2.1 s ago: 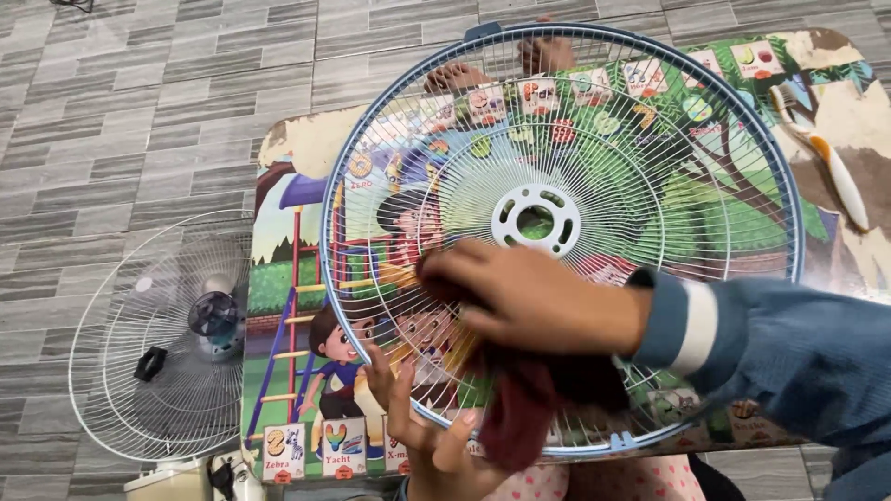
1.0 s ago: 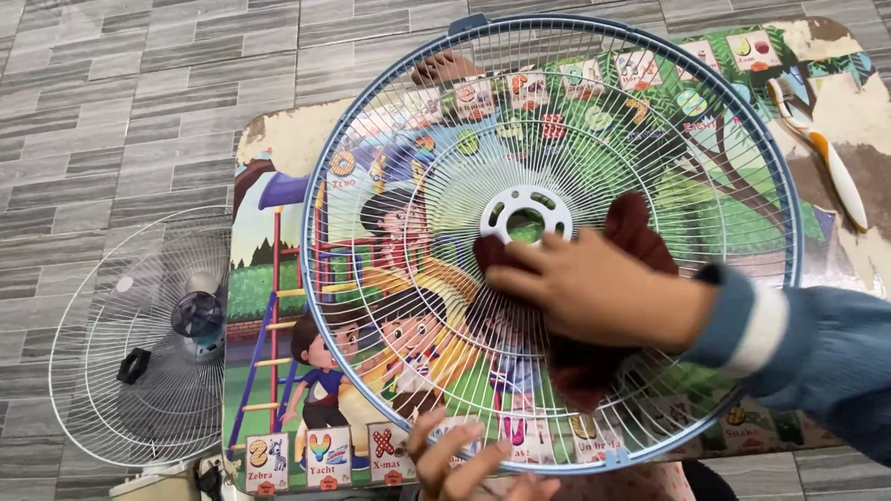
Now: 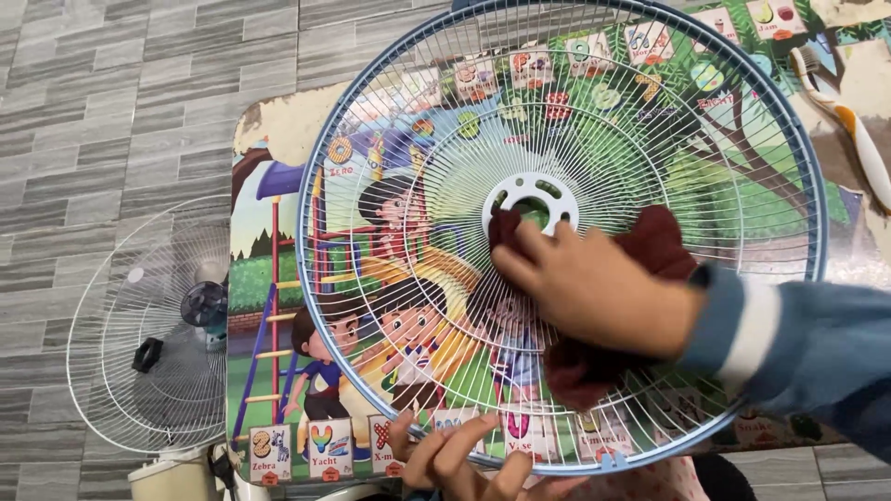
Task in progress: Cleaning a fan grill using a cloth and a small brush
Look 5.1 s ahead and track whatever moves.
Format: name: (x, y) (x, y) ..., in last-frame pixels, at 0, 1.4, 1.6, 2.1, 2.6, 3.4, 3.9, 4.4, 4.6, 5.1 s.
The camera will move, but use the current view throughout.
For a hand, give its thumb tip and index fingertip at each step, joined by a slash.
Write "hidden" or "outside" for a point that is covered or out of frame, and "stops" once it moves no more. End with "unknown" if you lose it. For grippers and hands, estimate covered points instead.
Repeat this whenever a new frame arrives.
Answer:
dark maroon cloth: (601, 306) (588, 346) (589, 383) (593, 295) (584, 354) (592, 279) (620, 383) (624, 255) (611, 290) (643, 341)
left hand: (581, 479)/(512, 452) (550, 451)/(535, 449) (503, 481)/(482, 421) (548, 462)/(525, 436) (540, 439)/(518, 447) (645, 492)/(615, 449) (567, 408)/(576, 428) (602, 435)/(541, 425) (592, 433)/(536, 421) (599, 439)/(546, 431)
right hand: (534, 282)/(503, 242) (529, 430)/(483, 392) (533, 447)/(486, 430) (533, 295)/(480, 241) (536, 441)/(482, 408) (517, 286)/(488, 257) (544, 420)/(505, 416) (528, 299)/(499, 236) (522, 368)/(487, 321) (583, 337)/(530, 316)

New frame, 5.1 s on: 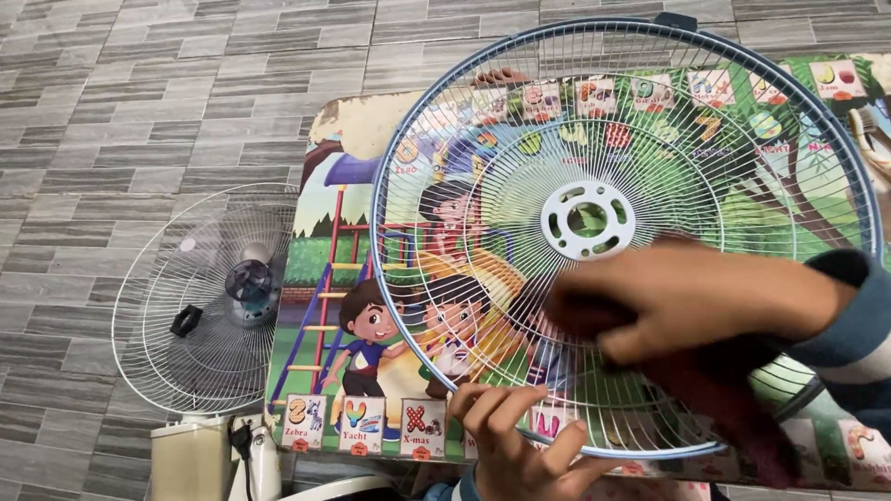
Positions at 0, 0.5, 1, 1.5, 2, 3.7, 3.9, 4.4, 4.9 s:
dark maroon cloth: (682, 359) (650, 326) (651, 304) (655, 332) (651, 280) (497, 244) (510, 242) (501, 260) (500, 263)
left hand: (627, 449)/(577, 432) (588, 429)/(582, 436) (616, 454)/(581, 442) (636, 457)/(570, 438) (578, 433)/(578, 438) (501, 228)/(520, 166) (512, 226)/(546, 159) (532, 239)/(571, 186) (578, 250)/(566, 190)
right hand: (622, 348)/(570, 322) (570, 395)/(531, 344) (587, 287)/(571, 225) (599, 431)/(563, 399) (592, 284)/(562, 230) outside outside outside (851, 194)/(843, 184)

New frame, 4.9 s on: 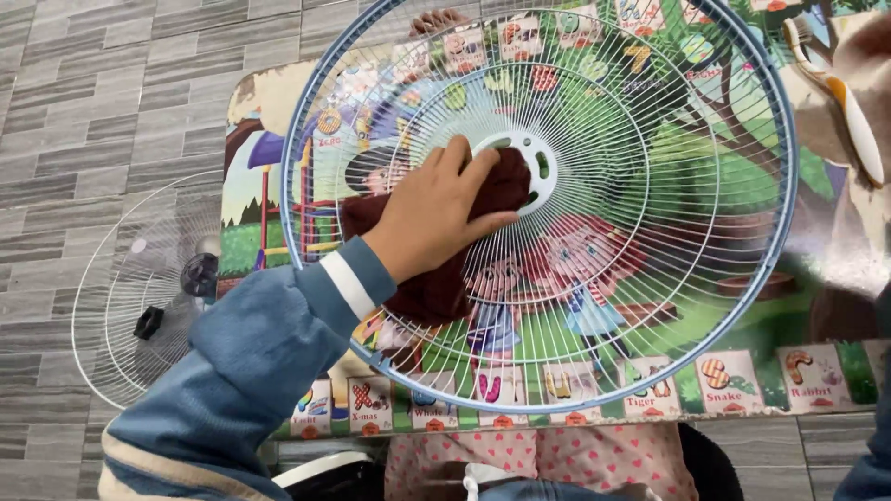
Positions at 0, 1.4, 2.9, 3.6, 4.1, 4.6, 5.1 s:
blue-rimmed wire fan grill: (518, 175) (505, 181) (504, 182) (511, 196) (506, 187) stops
dark maroon cloth: (434, 237) (439, 218) (502, 291) (453, 246) (477, 269) (505, 304) (507, 249)
left hand: (511, 214)/(492, 153) (534, 209)/(548, 195) (641, 344)/(653, 313) (555, 201)/(552, 184) (625, 311)/(637, 294) (619, 244)/(629, 237) (627, 289)/(640, 278)
right hand: (786, 122)/(778, 111) (551, 416)/(564, 413) (466, 433)/(446, 439) (533, 440)/(535, 425) (507, 403)/(478, 407) (476, 403)/(456, 397) (479, 413)/(461, 401)

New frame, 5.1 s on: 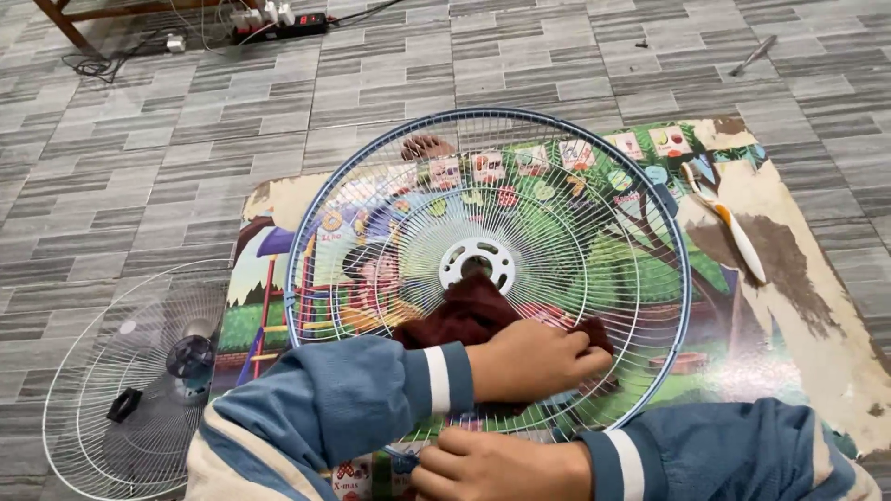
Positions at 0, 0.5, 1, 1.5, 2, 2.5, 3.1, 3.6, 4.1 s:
blue-rimmed wire fan grill: (480, 273) (483, 268) (484, 264) (493, 265) (492, 267) (489, 258) (497, 264) (491, 255) (487, 263)
dark maroon cloth: (480, 327) (512, 389) (486, 339) (525, 366) (471, 299) (504, 328) (464, 293) (506, 315) (503, 357)
left hand: (586, 366)/(596, 356) (597, 333)/(610, 318) (597, 348)/(600, 328) (635, 399)/(647, 369) (548, 257)/(550, 247) (638, 364)/(637, 336) (553, 235)/(556, 226) (627, 349)/(626, 326) (595, 273)/(595, 264)
right hand: (451, 488)/(433, 476) (456, 490)/(435, 477) (442, 487)/(435, 472) (466, 473)/(444, 461) (465, 460)/(472, 451) (435, 456)/(437, 446) (523, 452)/(530, 445) (431, 460)/(438, 443) (463, 476)/(475, 457)

